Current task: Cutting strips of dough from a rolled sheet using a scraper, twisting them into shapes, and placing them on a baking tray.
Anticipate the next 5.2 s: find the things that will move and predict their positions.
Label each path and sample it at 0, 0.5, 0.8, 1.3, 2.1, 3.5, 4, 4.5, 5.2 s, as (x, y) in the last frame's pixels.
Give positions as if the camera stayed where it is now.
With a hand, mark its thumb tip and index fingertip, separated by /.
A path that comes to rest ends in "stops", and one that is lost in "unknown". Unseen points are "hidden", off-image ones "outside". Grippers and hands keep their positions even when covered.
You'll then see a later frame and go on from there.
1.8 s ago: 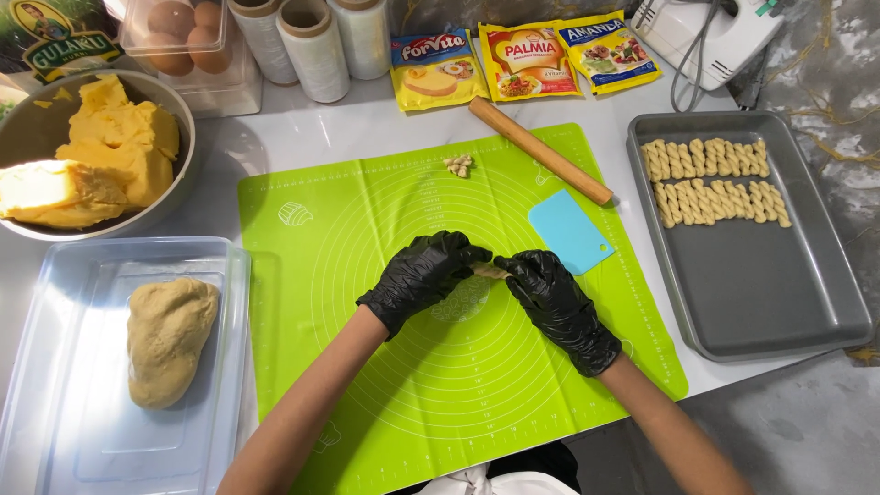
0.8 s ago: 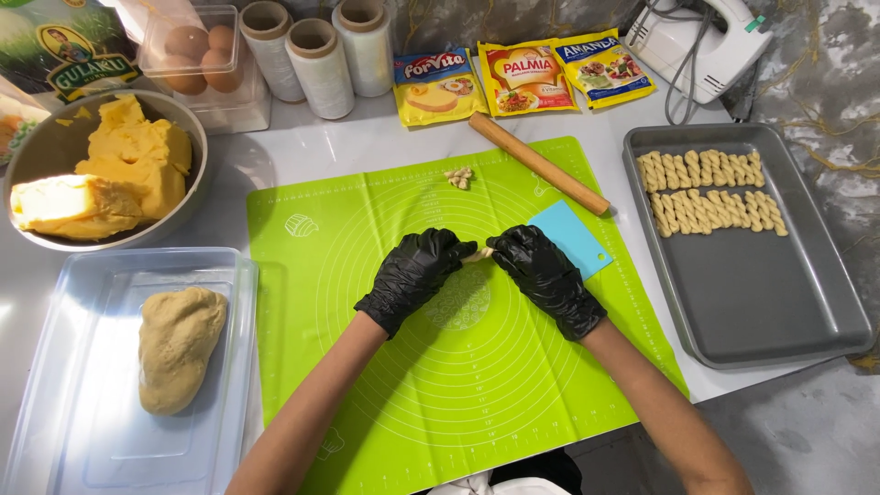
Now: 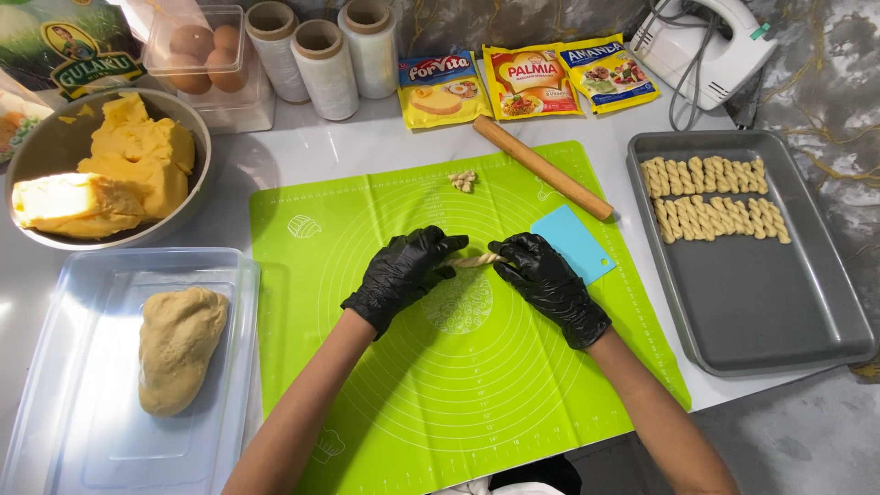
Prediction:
blue plastic dough scraper: (575, 243) (575, 243) (575, 243) (575, 243) (575, 243) (575, 243) (565, 244) (535, 251) (441, 197)
left hand: (456, 269)/(466, 236) (443, 269)/(449, 257) (439, 267)/(444, 239) (446, 270)/(449, 253) (465, 253)/(469, 239) (455, 265)/(456, 238) (453, 259)/(456, 238) (450, 265)/(449, 249) (448, 269)/(444, 253)
right hand: (492, 272)/(491, 252) (495, 259)/(495, 242) (497, 256)/(497, 242) (501, 254)/(506, 241) (494, 260)/(498, 241) (542, 259)/(591, 250) (537, 242)/(597, 229) (536, 245)/(554, 215) (435, 217)/(450, 206)

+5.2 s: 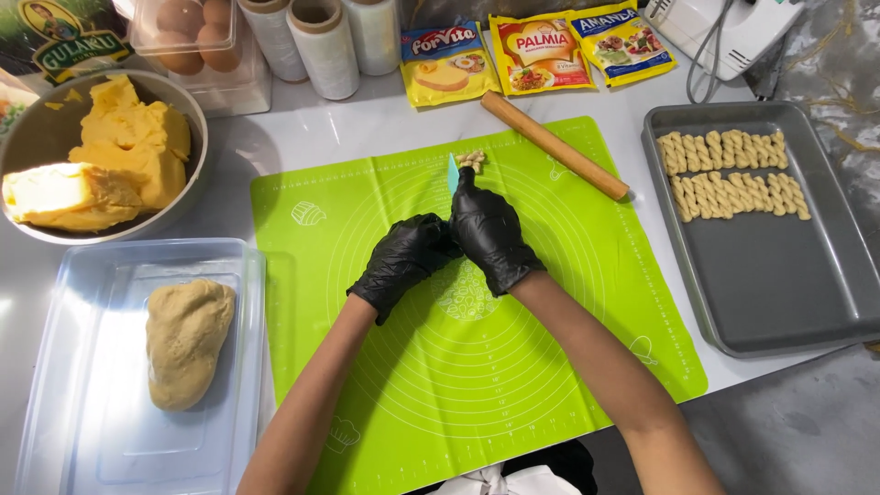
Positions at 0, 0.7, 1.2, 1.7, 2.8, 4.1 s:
blue plastic dough scraper: (452, 182) (564, 211) (573, 210) stops
left hand: (460, 257)/(455, 240) (452, 242)/(456, 228) (455, 217)/(464, 204) (479, 174)/(484, 161) (486, 235)/(483, 217) (493, 232)/(487, 215)
right hand: (445, 203)/(460, 190) (578, 202)/(591, 164) (542, 238)/(540, 211) (534, 240)/(534, 216) (518, 238)/(523, 218) (514, 245)/(524, 232)

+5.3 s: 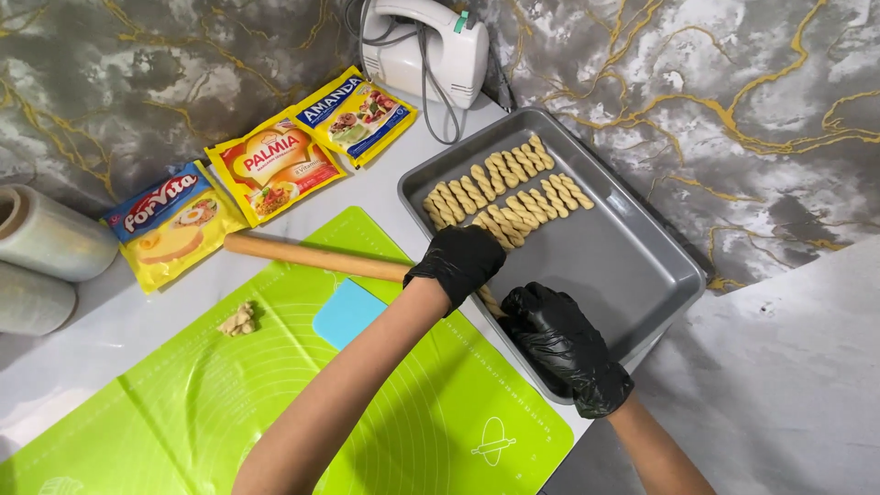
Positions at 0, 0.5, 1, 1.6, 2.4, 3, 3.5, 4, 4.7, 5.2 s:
left hand: (501, 254)/(490, 255) (457, 267)/(452, 244) (218, 449)/(194, 411) outside/(179, 474) outside/(158, 475) outside outside outside outside outside
right hand: (497, 331)/(503, 289) (527, 318)/(531, 303) (296, 443)/(278, 389) (237, 389)/(221, 330) (230, 400)/(209, 345) outside outside outside (285, 484)/(247, 442) (277, 487)/(233, 453)

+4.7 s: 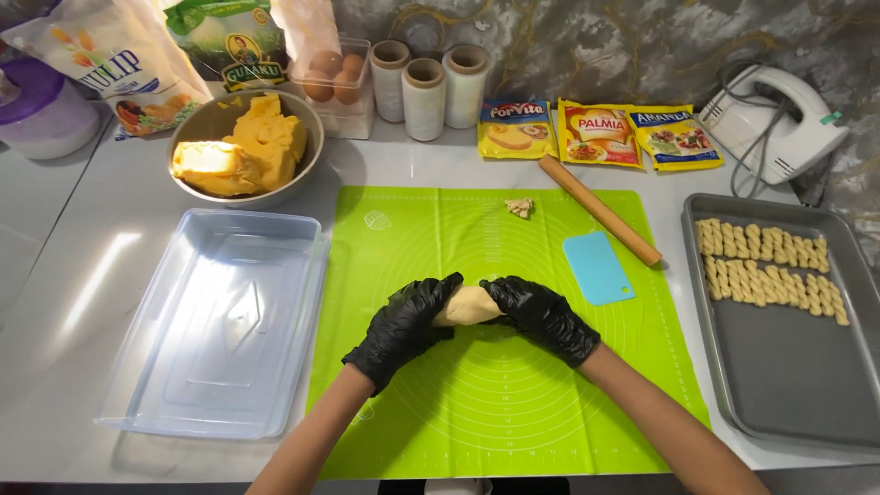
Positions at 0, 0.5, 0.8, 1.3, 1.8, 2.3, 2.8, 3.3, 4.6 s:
blue plastic dough scraper: (598, 267) (598, 267) (598, 267) (598, 267) (598, 267) (598, 267) (597, 263) (550, 276) (499, 245)
large lump of dough: (467, 305) (481, 291) (481, 290) (480, 283) (489, 285) (478, 286) (473, 288) (475, 286) (455, 285)
left hand: (464, 334)/(459, 278) (465, 318)/(464, 268) (478, 305)/(474, 263) (475, 294)/(474, 255) (482, 277)/(485, 245) (504, 299)/(507, 254) (505, 310)/(506, 265) (492, 303)/(492, 258) (490, 291)/(483, 258)
right hand: (490, 312)/(489, 269) (499, 304)/(491, 264) (473, 331)/(481, 263) (477, 284)/(495, 243) (490, 318)/(494, 264) (587, 296)/(639, 286) (573, 265)/(629, 270) (550, 291)/(564, 263) (503, 251)/(518, 230)

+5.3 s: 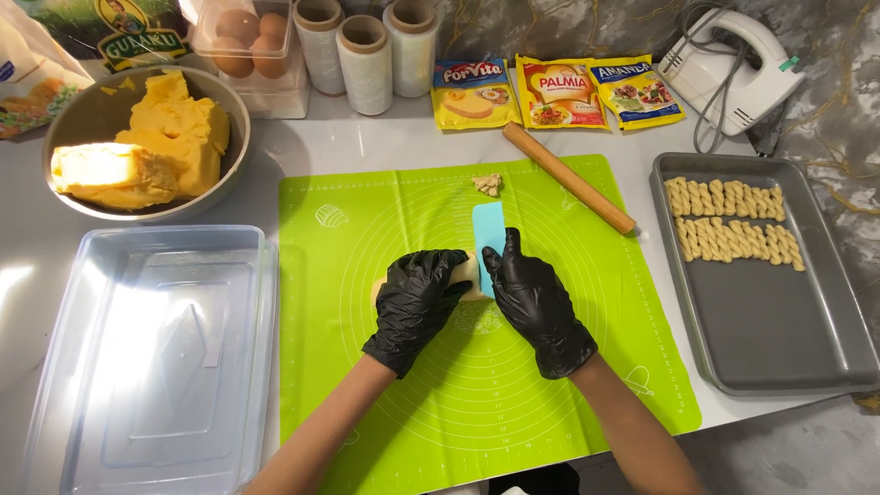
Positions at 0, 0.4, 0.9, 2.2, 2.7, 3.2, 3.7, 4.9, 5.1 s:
blue plastic dough scraper: (490, 246) (504, 282) (494, 277) (461, 228) (468, 232) (526, 241) (480, 259) (453, 225) (445, 218)
large lump of dough: (432, 283) (431, 282) (429, 281) (422, 282) (423, 280) (432, 277) (430, 278) (415, 280) (413, 279)
left hand: (474, 291)/(460, 246) (475, 278)/(443, 243) (470, 272)/(445, 240) (475, 288)/(454, 250) (479, 287)/(462, 242) (483, 297)/(442, 244) (479, 290)/(446, 249) (458, 268)/(438, 273) (455, 260)/(437, 277)
right hand: (493, 270)/(515, 229) (513, 308)/(534, 268) (501, 302)/(521, 265) (458, 245)/(481, 246) (472, 242)/(479, 191) (529, 244)/(558, 211) (485, 275)/(502, 230) (450, 256)/(464, 230) (447, 238)/(468, 224)

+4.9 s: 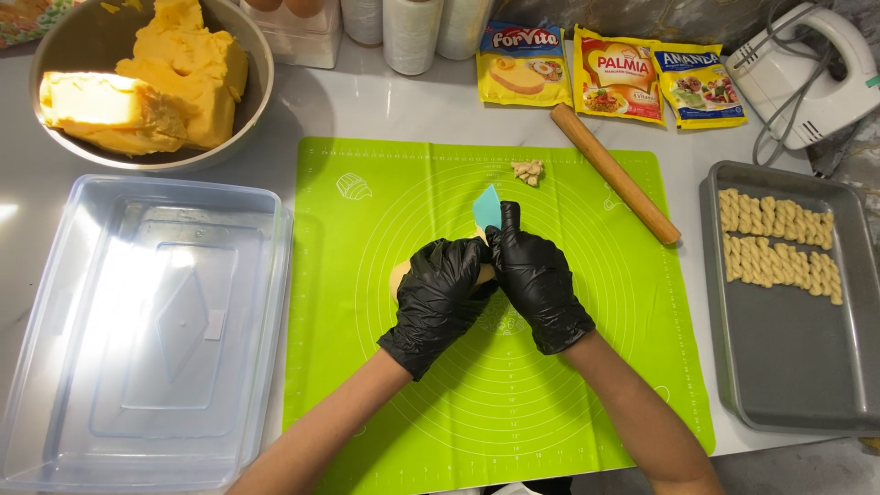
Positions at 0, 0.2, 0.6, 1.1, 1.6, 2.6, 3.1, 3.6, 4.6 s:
blue plastic dough scraper: (488, 217) (482, 209) (475, 198) (507, 266) (587, 277) (609, 266) stops
large lump of dough: (443, 275) (443, 276) (450, 275) (451, 268) (453, 273) (460, 276) (454, 256) (499, 281) (155, 327)
small wedge of dough: (535, 267) (535, 267) (535, 267) (535, 267) (535, 267) (534, 247) stops
left hand: (491, 267)/(470, 271) (491, 261)/(471, 277) (479, 265)/(479, 281) (497, 288)/(484, 239) (491, 296)/(487, 244) (507, 301)/(477, 252) (471, 253)/(451, 226) (507, 296)/(486, 232) (155, 265)/(138, 280)
right hand: (481, 251)/(499, 224) (482, 233)/(506, 219) (480, 220)/(493, 175) (514, 281)/(525, 232) (606, 287)/(622, 247) (535, 240)/(534, 211) (515, 271)/(518, 236) (468, 316)/(465, 257) (457, 336)/(430, 304)

